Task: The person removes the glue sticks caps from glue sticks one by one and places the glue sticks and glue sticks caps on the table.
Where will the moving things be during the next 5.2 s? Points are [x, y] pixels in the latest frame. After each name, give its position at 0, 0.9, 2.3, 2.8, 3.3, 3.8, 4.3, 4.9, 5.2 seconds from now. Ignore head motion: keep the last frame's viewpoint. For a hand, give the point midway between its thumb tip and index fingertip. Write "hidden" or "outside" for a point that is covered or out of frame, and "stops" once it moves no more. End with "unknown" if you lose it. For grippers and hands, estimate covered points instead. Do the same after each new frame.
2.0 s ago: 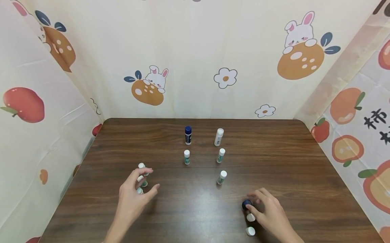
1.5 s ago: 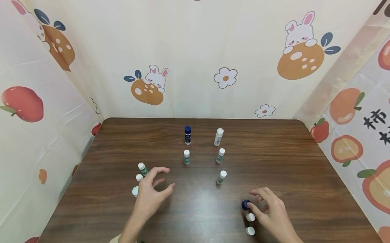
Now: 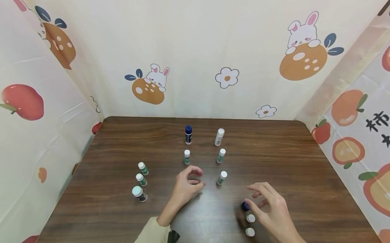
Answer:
green glue stick: [221, 180] [221, 180] [216, 182] [213, 183] [211, 185] [210, 185] [209, 186] [195, 190] [187, 192]
white glue stick cap: [224, 175] [224, 175] [223, 179] [223, 180] [222, 183] [223, 184] [228, 184] [239, 186] [245, 188]
left hand: [203, 179] [220, 181] [221, 183] [219, 184] [218, 186] [216, 187] [212, 189] [197, 192] [187, 195]
right hand: [247, 198] [239, 191] [227, 181] [222, 183] [219, 186] [220, 187] [224, 187] [236, 190] [243, 191]

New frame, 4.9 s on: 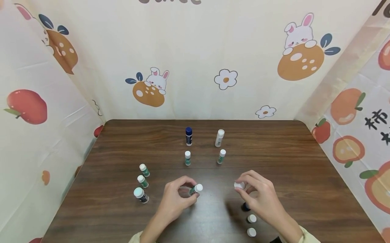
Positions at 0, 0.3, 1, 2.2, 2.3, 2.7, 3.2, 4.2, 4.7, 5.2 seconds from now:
green glue stick: [196, 190] [187, 192] [167, 202] [139, 212] stops
white glue stick cap: [239, 186] [245, 188] [255, 194] [262, 205] [261, 206] [261, 208] [260, 208] [260, 209] [260, 209] hidden
left hand: [197, 192] [188, 196] [169, 206] [139, 215] [138, 215] [138, 211] [139, 206] [172, 185] [180, 174] [184, 164]
right hand: [236, 189] [243, 190] [253, 197] [260, 208] [260, 209] [260, 210] [260, 208] [256, 202] [247, 198] [236, 192]

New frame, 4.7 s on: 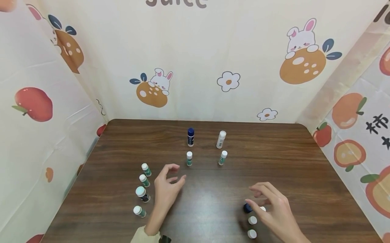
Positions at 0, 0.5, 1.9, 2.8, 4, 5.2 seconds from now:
green glue stick: [190, 161] [190, 161] [188, 163] [189, 167] [190, 172] [185, 171]
white glue stick cap: [190, 155] [190, 155] [190, 158] [195, 163] [200, 171] [212, 176]
left hand: [182, 174] [186, 164] [190, 163] [193, 167] [195, 173] [186, 172]
right hand: [249, 198] [238, 192] [216, 175] [206, 170] [197, 174] [209, 179]

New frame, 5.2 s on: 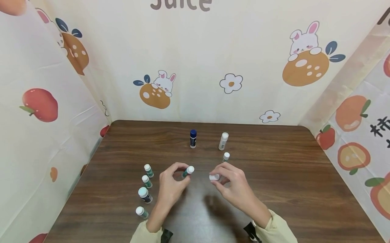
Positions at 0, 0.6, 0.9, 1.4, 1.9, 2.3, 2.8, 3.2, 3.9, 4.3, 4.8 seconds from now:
green glue stick: [188, 172] [178, 169] [175, 167] [174, 169] stops
white glue stick cap: [215, 178] [226, 181] [232, 184] [245, 190] [252, 194] [255, 196] [258, 200] stops
left hand: [189, 173] [179, 169] [175, 168] [174, 170] [172, 169] [175, 165] [181, 162] [192, 161] [206, 163] [212, 162] [220, 162]
right hand: [211, 181] [223, 186] [229, 187] [242, 192] [250, 197] [253, 199] [254, 202] [256, 204] [254, 202] [253, 200] [250, 194]

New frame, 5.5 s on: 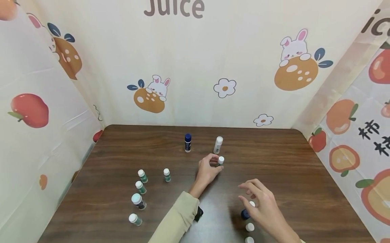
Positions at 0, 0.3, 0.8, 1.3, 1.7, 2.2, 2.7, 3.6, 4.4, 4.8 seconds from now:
green glue stick: [219, 165] [219, 165] [216, 166] [215, 171] [214, 175] [212, 177] [207, 180] [205, 182] [193, 182] [184, 183]
white glue stick cap: [221, 160] [221, 161] [219, 162] [221, 166] [221, 171] [221, 175] [218, 179] [221, 181] [231, 185] [237, 189]
left hand: [222, 164] [222, 165] [220, 167] [220, 172] [219, 176] [217, 179] [214, 182] [208, 184] [195, 184] [186, 184]
right hand: [240, 195] [239, 195] [242, 190] [239, 183] [233, 179] [223, 179] [216, 183] [219, 185] [229, 189] [235, 193]

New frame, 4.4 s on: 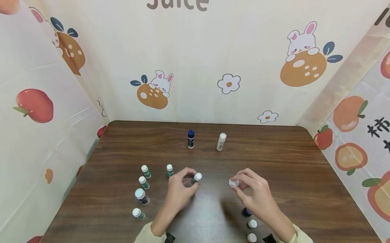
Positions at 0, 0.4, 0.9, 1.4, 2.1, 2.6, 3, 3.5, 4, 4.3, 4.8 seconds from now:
green glue stick: [196, 179] [187, 179] [178, 179] [173, 179] [169, 179] stops
white glue stick cap: [234, 183] [240, 187] [249, 190] [256, 193] [267, 200] [271, 207] [269, 211] [269, 212] hidden hidden hidden
left hand: [198, 181] [189, 181] [179, 181] [174, 181] [169, 180] [168, 175] [177, 164] [191, 153] [193, 147] [193, 144] [193, 139]
right hand: [232, 187] [238, 190] [246, 193] [254, 196] [267, 201] [271, 208] [269, 213] [270, 210] [262, 200] [254, 195] [246, 189]

